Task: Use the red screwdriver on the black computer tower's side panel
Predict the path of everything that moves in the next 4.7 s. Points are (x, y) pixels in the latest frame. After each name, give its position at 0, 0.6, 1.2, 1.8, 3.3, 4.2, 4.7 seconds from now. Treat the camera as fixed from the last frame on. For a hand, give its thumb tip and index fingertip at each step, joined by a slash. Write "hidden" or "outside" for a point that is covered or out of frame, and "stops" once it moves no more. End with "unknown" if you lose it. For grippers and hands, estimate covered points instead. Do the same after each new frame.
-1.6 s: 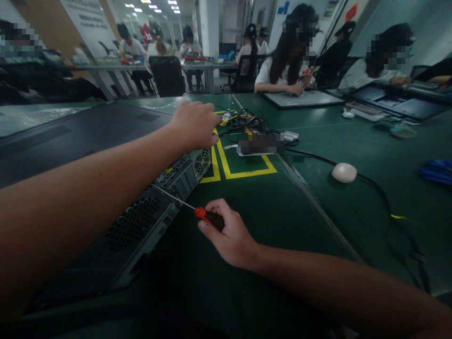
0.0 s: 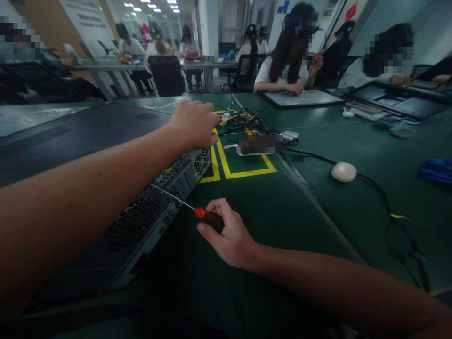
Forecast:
left hand: (217, 135)/(217, 128) (218, 136)/(218, 126) (219, 137)/(218, 127) (216, 133)/(215, 127) (221, 140)/(220, 129) (225, 141)/(221, 124) (232, 141)/(220, 116)
right hand: (195, 227)/(205, 216) (195, 225)/(205, 216) (196, 223)/(204, 217) (200, 212)/(197, 223) (196, 224)/(205, 218) (195, 222)/(197, 212) (198, 224)/(203, 214)

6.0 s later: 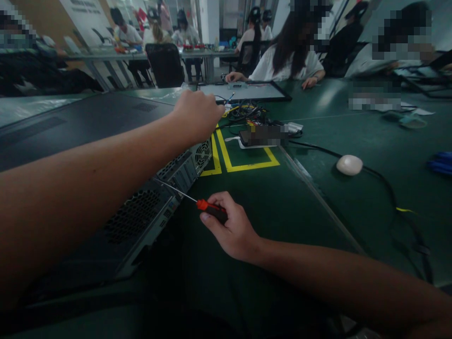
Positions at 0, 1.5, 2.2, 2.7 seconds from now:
left hand: (229, 138)/(229, 118) (222, 144)/(224, 121) (219, 140)/(225, 117) (209, 131)/(215, 116)

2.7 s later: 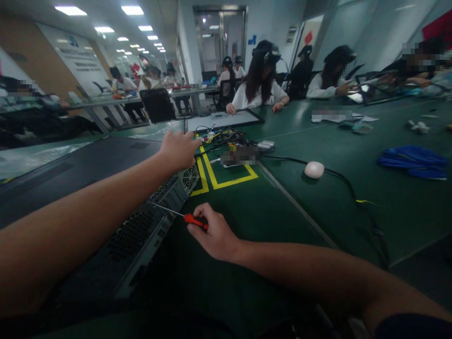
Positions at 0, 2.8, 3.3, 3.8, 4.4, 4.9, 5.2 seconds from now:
left hand: (193, 157)/(197, 144) (197, 143)/(192, 146) (196, 147)/(190, 147) (196, 149)/(191, 148) (194, 151)/(192, 147) unknown
right hand: (185, 228)/(193, 221) (194, 223)/(192, 215) (189, 225)/(190, 218) (191, 233)/(194, 222) (188, 228)/(195, 223) stops

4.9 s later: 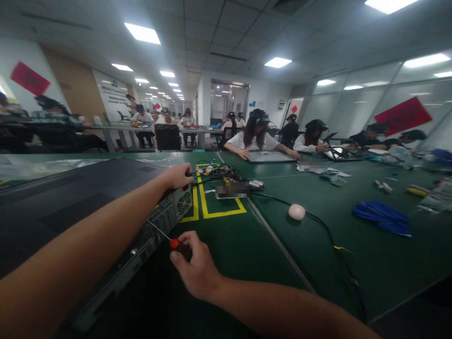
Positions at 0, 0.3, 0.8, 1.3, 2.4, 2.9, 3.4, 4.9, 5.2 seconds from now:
right hand: (168, 256)/(175, 248) (170, 258)/(178, 249) (168, 251)/(174, 249) (170, 259)/(179, 250) (169, 257)/(177, 250) (169, 250)/(171, 253) (169, 256)/(177, 248) (171, 245)/(172, 247) (169, 252)/(176, 246)

